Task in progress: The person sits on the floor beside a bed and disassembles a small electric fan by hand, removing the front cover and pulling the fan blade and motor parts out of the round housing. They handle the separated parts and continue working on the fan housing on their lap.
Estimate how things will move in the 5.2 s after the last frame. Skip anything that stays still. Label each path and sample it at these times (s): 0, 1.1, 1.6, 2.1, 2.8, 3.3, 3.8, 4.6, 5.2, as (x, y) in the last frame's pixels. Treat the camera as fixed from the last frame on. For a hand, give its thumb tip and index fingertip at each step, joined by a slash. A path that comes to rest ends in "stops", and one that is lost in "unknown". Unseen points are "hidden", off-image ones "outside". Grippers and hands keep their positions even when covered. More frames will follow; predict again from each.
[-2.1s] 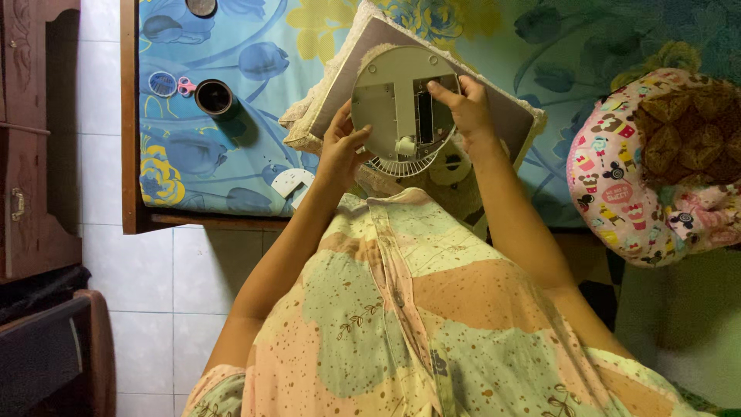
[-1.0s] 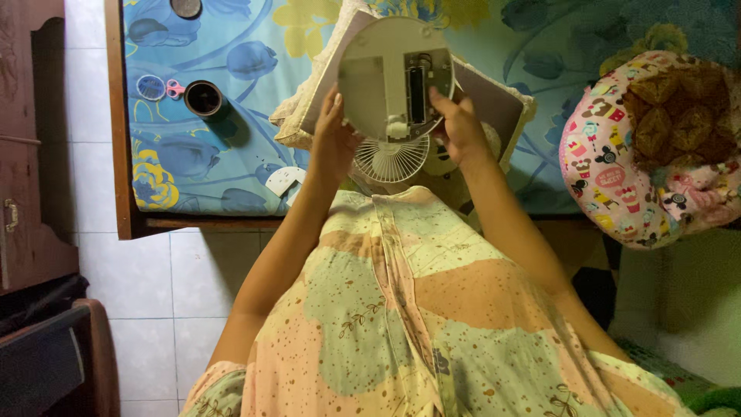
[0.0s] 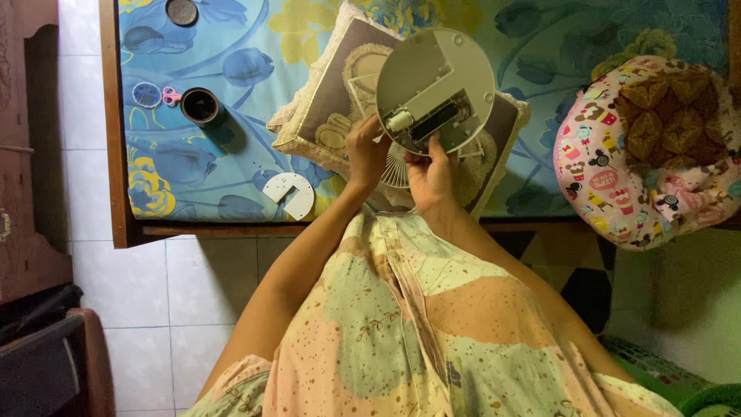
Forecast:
small white electric fan: (431, 102) (420, 106) (409, 103) (397, 101) (376, 101) (380, 93) (381, 91) (381, 102) (383, 107)
black cylindrical battery: (435, 120) (431, 122) (421, 115) (405, 108) (396, 103) (390, 99) (393, 97) (399, 109) (402, 118)
left hand: (393, 129)/(392, 110) (387, 150)/(384, 120) (368, 126)/(353, 94) (418, 109)/(416, 88) (406, 88)/(397, 81) (399, 67)/(397, 62) (358, 94)/(324, 55) (338, 99)/(343, 99) (342, 99)/(347, 99)
right hand: (437, 138)/(429, 133) (453, 133)/(439, 122) (433, 141)/(433, 125) (418, 138)/(424, 104) (403, 135)/(404, 105) (406, 116)/(405, 99) (414, 116)/(420, 120) (417, 115)/(424, 92) (435, 103)/(425, 93)

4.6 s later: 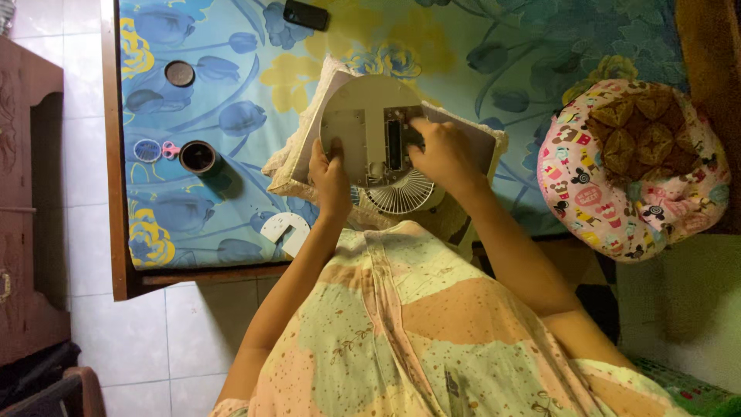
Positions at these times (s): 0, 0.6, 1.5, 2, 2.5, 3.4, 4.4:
small white electric fan: (376, 139) (379, 143) (370, 145) (371, 147) (370, 152) (375, 156) (382, 156)
black cylindrical battery: (394, 144) (397, 151) (384, 147) (385, 145) (387, 151) (391, 162) (396, 164)
thin small screwdriver: hidden hidden hidden (417, 95) (338, 128) (325, 137) (332, 140)
left hand: (336, 139)/(341, 139) (340, 139)/(344, 138) (332, 149)/(336, 145) (331, 145)/(337, 142) (338, 144)/(335, 125) (330, 150)/(336, 161) (337, 151)/(342, 157)
right hand: (411, 147)/(415, 127) (426, 136)/(416, 128) (434, 139)/(427, 136) (434, 90)/(433, 90) (346, 121)/(343, 124) (410, 160)/(409, 144) (414, 160)/(415, 139)

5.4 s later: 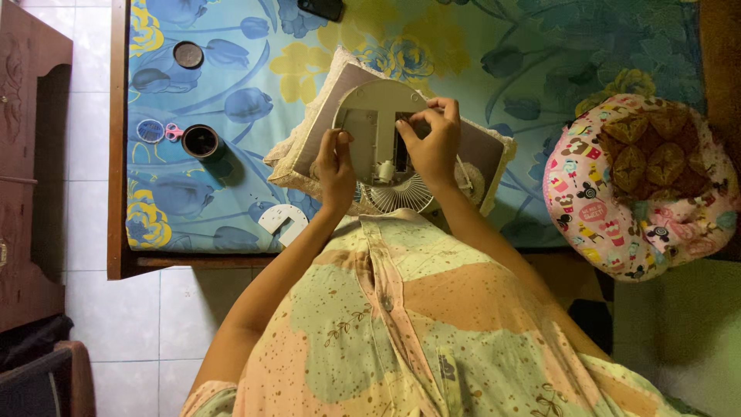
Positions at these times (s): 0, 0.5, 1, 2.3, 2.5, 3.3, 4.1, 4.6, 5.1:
small white electric fan: (386, 141) (387, 141) (390, 139) (393, 140) (390, 140) (392, 141) (398, 134) (412, 130) (419, 133)
black cylindrical battery: (401, 151) (403, 148) (407, 148) (450, 131) (451, 132) (439, 134) (450, 172) (443, 178) (446, 184)
thin small screwdriver: (343, 123) (345, 122) (347, 120) (345, 118) (349, 119) (348, 117) (291, 120) (286, 177) hidden
left hand: (345, 135)/(349, 140) (345, 133)/(351, 137) (349, 129)/(353, 135) (346, 131)/(350, 135) (346, 130)/(349, 134) (347, 129)/(350, 133) (300, 132)/(312, 129) (294, 183)/(299, 179) (261, 212)/(239, 218)
right hand: (400, 124)/(413, 127) (409, 125)/(418, 129) (407, 130)/(433, 101) (430, 129)/(434, 123) (431, 129)/(435, 126) (423, 157)/(427, 134) (434, 137)/(434, 124) (440, 146)/(439, 147) (444, 152)/(443, 152)

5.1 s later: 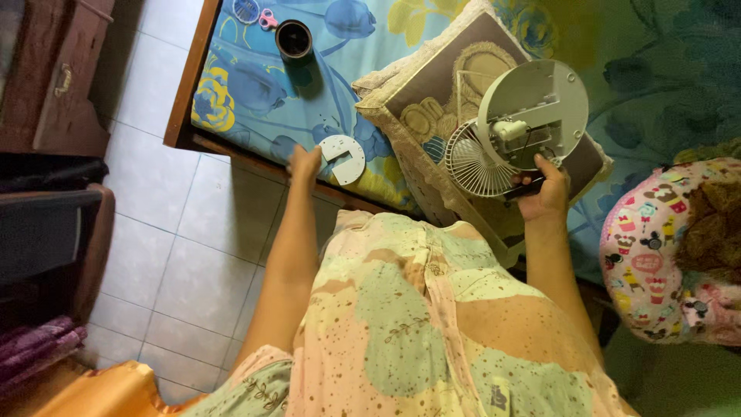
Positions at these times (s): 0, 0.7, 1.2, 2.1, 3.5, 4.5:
small white electric fan: (519, 125) (517, 109) (515, 88) (491, 103) (500, 97) (549, 94)
black cylindrical battery: (523, 189) (523, 171) (550, 136) hidden hidden (543, 187)
left hand: (320, 146)/(296, 144) (471, 106)/(471, 99) (478, 87)/(455, 70) (430, 116)/(446, 117) (443, 107)/(455, 108) (492, 130)/(464, 88)
right hand: (537, 155)/(536, 154) (546, 134)/(560, 125) (526, 119)/(556, 105) (456, 151)/(475, 124) (473, 161)/(488, 138) (578, 150)/(560, 150)

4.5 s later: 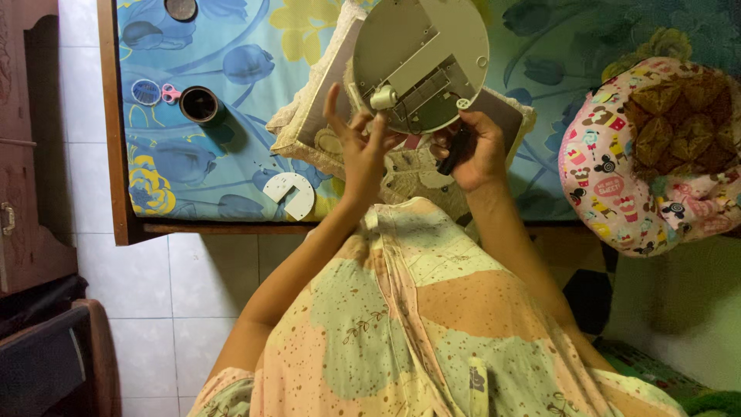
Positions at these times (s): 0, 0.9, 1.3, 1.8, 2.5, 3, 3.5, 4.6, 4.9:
small white electric fan: (419, 70) (408, 73) (390, 65) (402, 84) (398, 100) (424, 79) (436, 78) (439, 100) (442, 98)
black cylindrical battery: (453, 154) (447, 143) (455, 131) (465, 129) (465, 132) (466, 134) (472, 138) (419, 172) (428, 173)
left hand: (382, 121)/(343, 91) (374, 139)/(341, 82) (364, 124)/(329, 84) (372, 132)/(351, 81) (371, 142)/(358, 121) (370, 134)/(348, 119) (366, 127)/(338, 104) (402, 103)/(407, 80) (403, 104)/(406, 83)
right hand: (468, 110)/(454, 115) (443, 106)/(440, 108) (442, 89)/(439, 82) (463, 88)/(461, 88) (428, 131)/(437, 131) (467, 96)/(472, 92) (483, 96)/(489, 86) (437, 142)/(451, 133) (446, 143)/(457, 140)

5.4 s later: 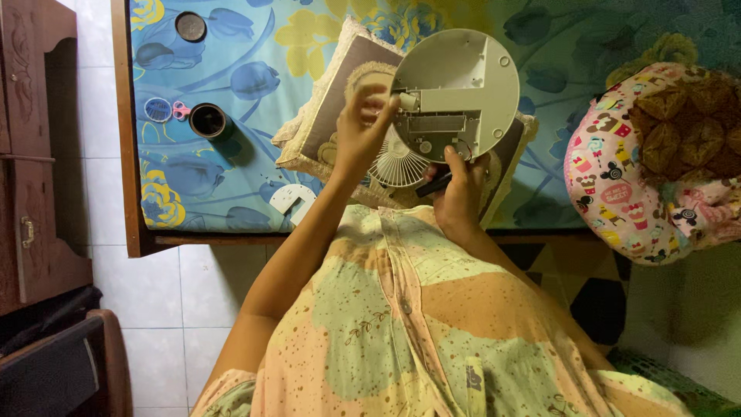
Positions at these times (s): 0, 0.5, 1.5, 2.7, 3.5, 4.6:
small white electric fan: (445, 107) (450, 98) (448, 93) (438, 90) (403, 114) (400, 106)
black cylindrical battery: (434, 184) (472, 170) (496, 154) (467, 157) (452, 166) (464, 167)
left hand: (396, 96)/(389, 89) (385, 95)/(404, 102) (412, 133)/(415, 116) (388, 122)/(376, 105) (381, 168)/(368, 162) (358, 138)/(357, 129)
right hand: (450, 153)/(467, 140) (479, 132)/(496, 113) (496, 105)/(494, 88) (482, 109)/(481, 108) (453, 119)/(447, 122) (468, 127)/(462, 129)

